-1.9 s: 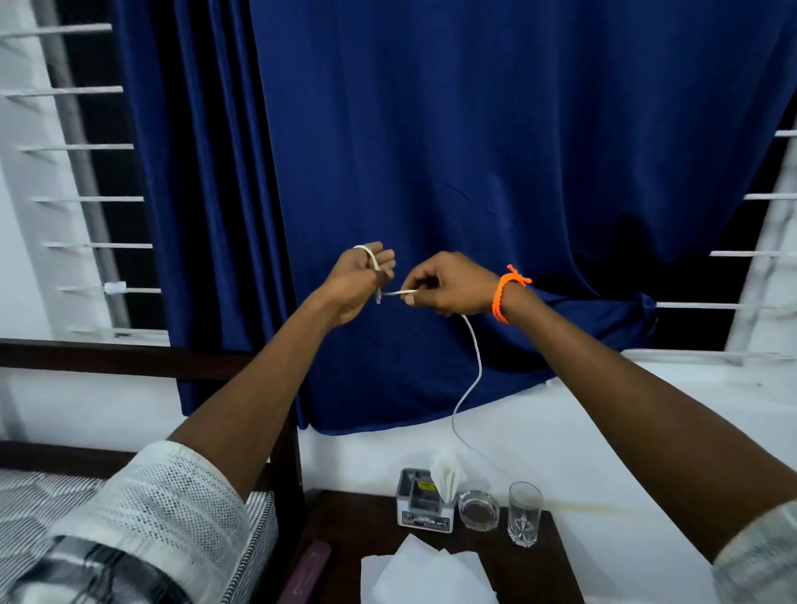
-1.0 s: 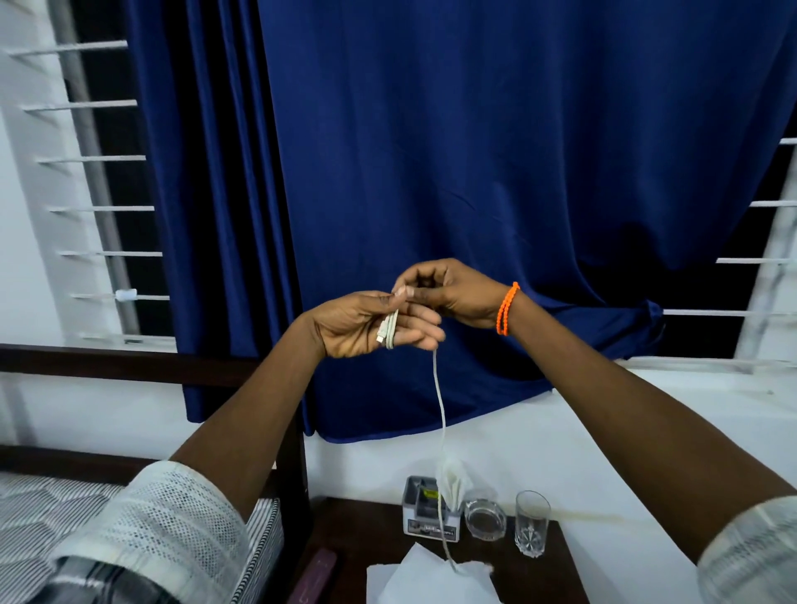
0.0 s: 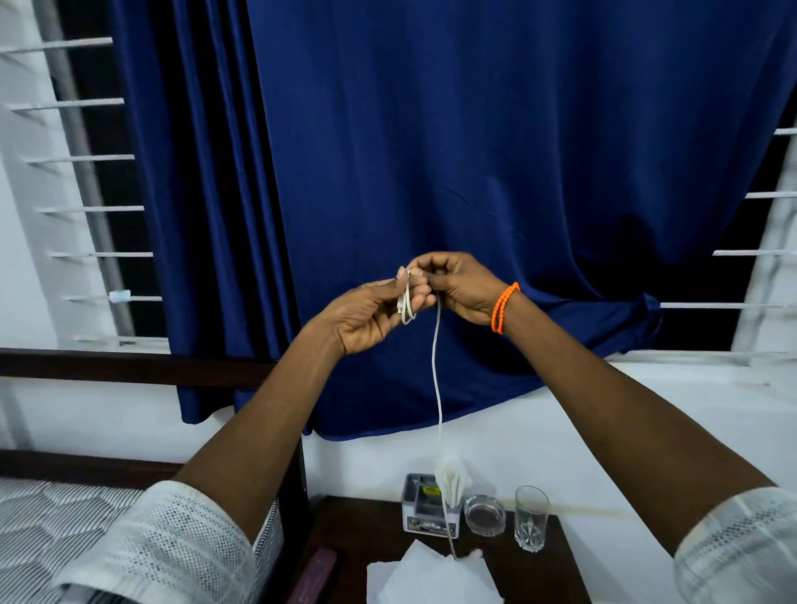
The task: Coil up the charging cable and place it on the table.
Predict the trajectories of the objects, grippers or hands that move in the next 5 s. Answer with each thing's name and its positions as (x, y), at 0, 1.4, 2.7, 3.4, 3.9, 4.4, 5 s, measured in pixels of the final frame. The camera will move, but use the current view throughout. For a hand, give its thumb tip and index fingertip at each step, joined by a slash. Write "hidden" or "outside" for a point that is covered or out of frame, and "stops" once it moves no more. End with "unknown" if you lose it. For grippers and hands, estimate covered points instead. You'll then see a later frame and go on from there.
white charging cable: (407, 303) (398, 306) (368, 282) (411, 321) (409, 302) (401, 291) (414, 299)
left hand: (409, 274)/(425, 282) (395, 281)/(412, 302) (365, 250)/(373, 258) (411, 304)/(430, 318) (395, 270)/(419, 288) (384, 274)/(405, 282) (396, 290)/(404, 303)
right hand: (416, 277)/(406, 274) (407, 286)/(406, 281) (408, 302)/(406, 313) (420, 286)/(421, 288) (421, 291)/(409, 296) (417, 292)/(408, 294) (425, 292)/(425, 299)

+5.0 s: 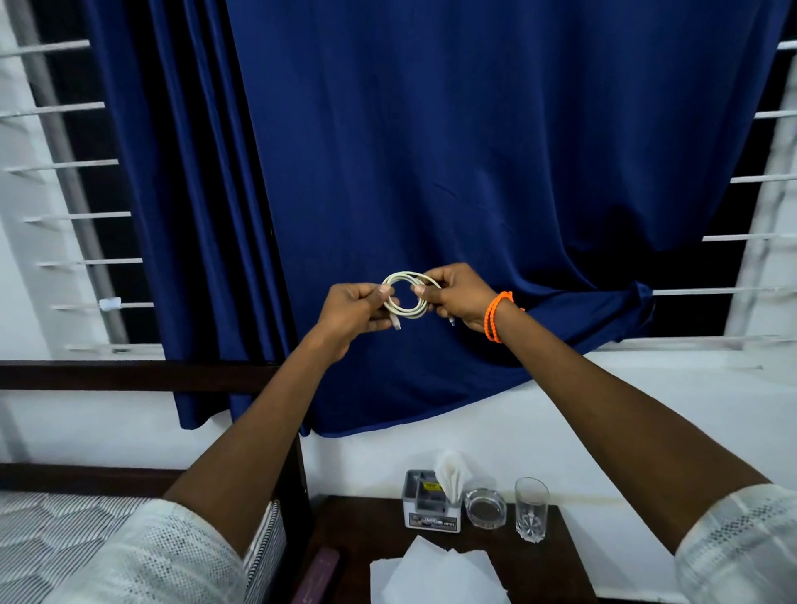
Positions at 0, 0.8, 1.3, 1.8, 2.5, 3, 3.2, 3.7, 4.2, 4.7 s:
white charging cable: (406, 295) (409, 300) (404, 304) (410, 311) (397, 303) (374, 301) (370, 299) (384, 298) (382, 305) (382, 319)
left hand: (387, 287)/(395, 300) (392, 296)/(403, 298) (386, 299)/(398, 300) (392, 309)/(403, 310) (379, 303)/(390, 307) (358, 300)/(368, 307) (355, 300)/(365, 305) (368, 306)/(377, 305) (367, 306)/(375, 305) (366, 319)/(372, 318)
right hand: (416, 287)/(417, 295) (419, 297)/(415, 300) (426, 300)/(420, 304) (426, 286)/(420, 290) (415, 274)/(407, 292) (385, 343)/(394, 324) (396, 336)/(399, 324) (402, 313)/(399, 299) (388, 309)/(388, 310) (389, 326)/(392, 318)

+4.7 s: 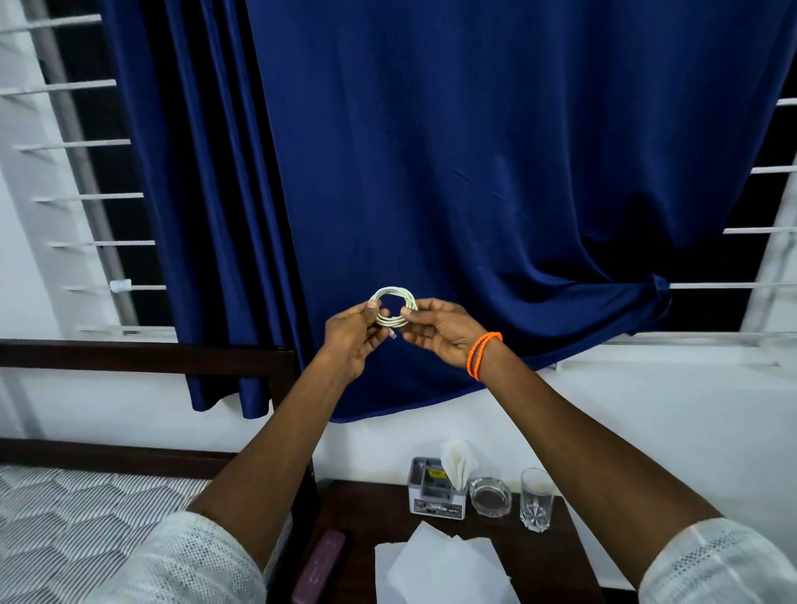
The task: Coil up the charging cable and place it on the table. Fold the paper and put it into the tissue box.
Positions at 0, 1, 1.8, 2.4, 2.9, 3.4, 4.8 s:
white charging cable: (394, 306) (381, 310) (388, 353) (373, 435) (372, 481) (368, 493) (368, 501)
left hand: (377, 306)/(383, 305) (366, 306)/(370, 306) (377, 359)/(376, 358) (364, 441)/(364, 438) (355, 490)/(354, 484) (359, 495)/(360, 499) (415, 566)/(419, 567)
right hand: (400, 313)/(403, 306) (402, 317)/(405, 320) (402, 351)/(406, 353) (388, 433)/(395, 432) (381, 489)/(389, 479) (377, 513)/(378, 504) (470, 565)/(464, 565)

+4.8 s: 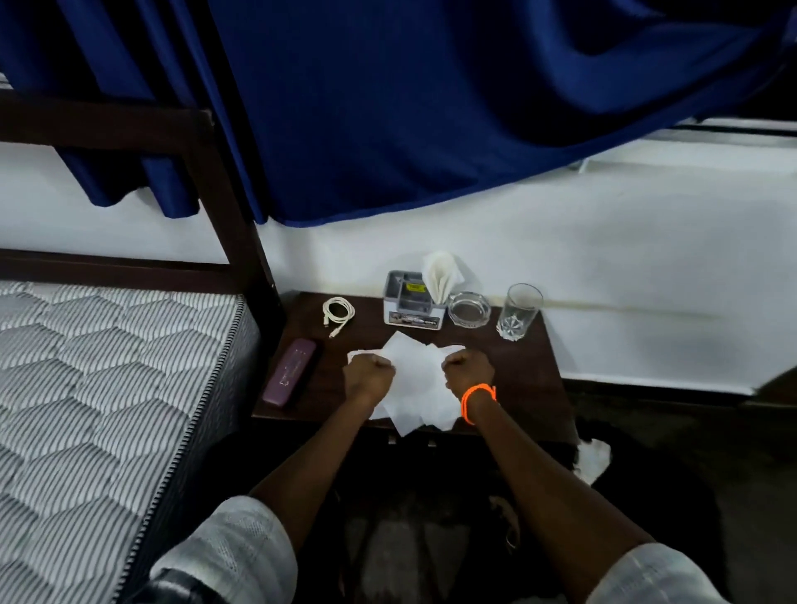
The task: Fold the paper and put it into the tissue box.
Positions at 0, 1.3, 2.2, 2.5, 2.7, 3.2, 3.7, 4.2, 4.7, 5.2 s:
white tissue paper sheets: (417, 381) (444, 372) (433, 380) (432, 383) (433, 382) (435, 378) (452, 376) (441, 372) (437, 383) (434, 382)
left hand: (391, 372)/(395, 373) (451, 387)/(447, 390) (414, 378)/(402, 376) (424, 396)/(408, 389) (419, 399)/(409, 388) (417, 400)/(412, 386) (412, 388)/(421, 388) (393, 355)/(424, 372) (398, 364)/(417, 369) (406, 369)/(414, 368)
right hand: (445, 370)/(440, 369) (471, 377)/(482, 352) (451, 375)/(461, 369) (439, 380)/(461, 359) (447, 378)/(455, 369) (450, 368)/(460, 361) (471, 379)/(467, 375) (451, 375)/(445, 370) (451, 380)/(450, 373) (455, 381)/(447, 370)

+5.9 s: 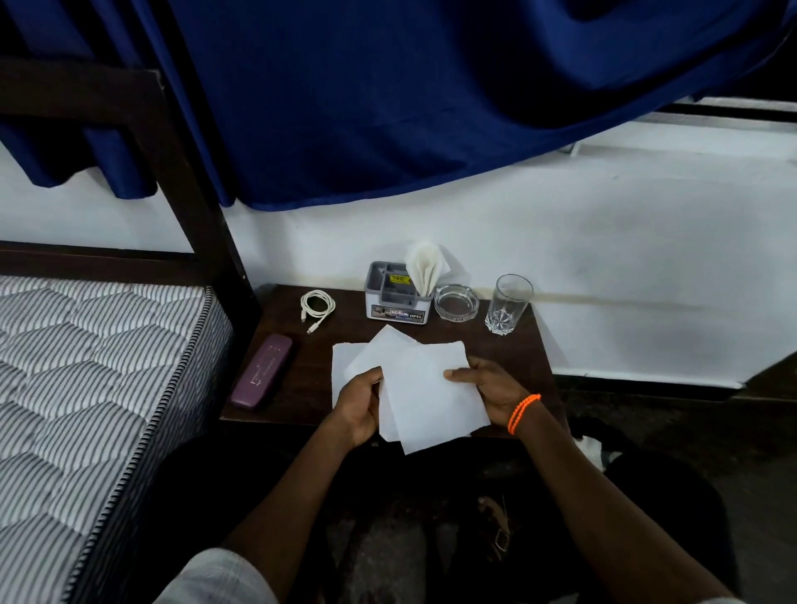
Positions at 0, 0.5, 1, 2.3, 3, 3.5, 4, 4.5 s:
white tissue paper sheets: (430, 394) (422, 388) (464, 355) (404, 385) (426, 380) (419, 385) (411, 380) (410, 338)
left hand: (391, 372)/(399, 368) (388, 361)/(399, 370) (365, 366)/(368, 362) (377, 392)/(347, 400) (382, 369)/(389, 372) (399, 361)/(397, 371) (414, 383)/(396, 370) (406, 359)/(392, 338)
right hand: (444, 379)/(437, 368) (438, 383)/(443, 373) (467, 371)/(470, 359) (421, 396)/(431, 384) (434, 390)/(433, 375) (423, 387)/(422, 376) (415, 387)/(411, 374) (405, 358)/(431, 314)

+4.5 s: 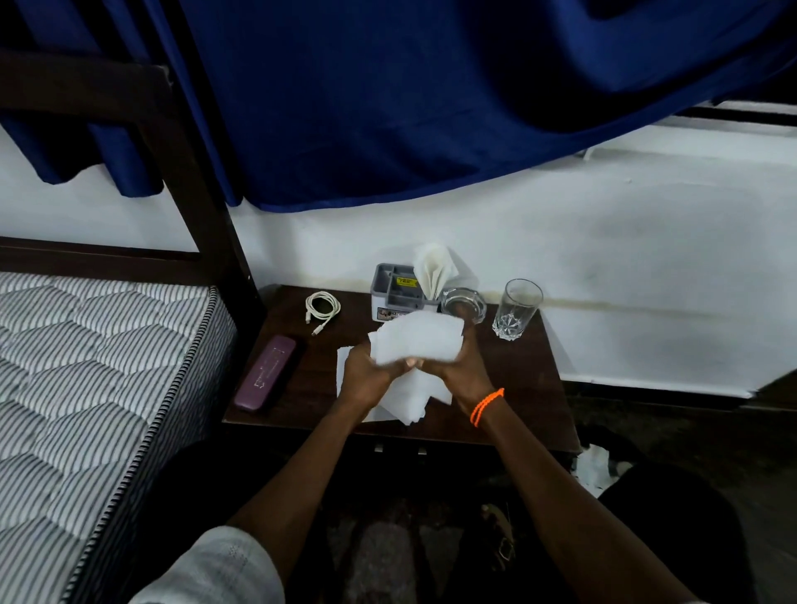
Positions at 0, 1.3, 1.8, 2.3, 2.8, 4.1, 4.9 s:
white tissue paper sheets: (417, 342) (415, 361) (399, 370) (399, 375) (400, 370) (417, 402) (419, 395)
left hand: (413, 364)/(399, 342) (425, 382)/(419, 390) (395, 393)/(380, 395) (389, 395)/(374, 395) (392, 392)/(378, 396) (411, 359)/(409, 354) (398, 383)/(370, 358)
right hand: (412, 364)/(438, 318) (442, 363)/(446, 351) (418, 367)/(432, 349) (410, 364)/(418, 358) (413, 349)/(418, 340) (440, 379)/(437, 369) (421, 390)/(456, 369)

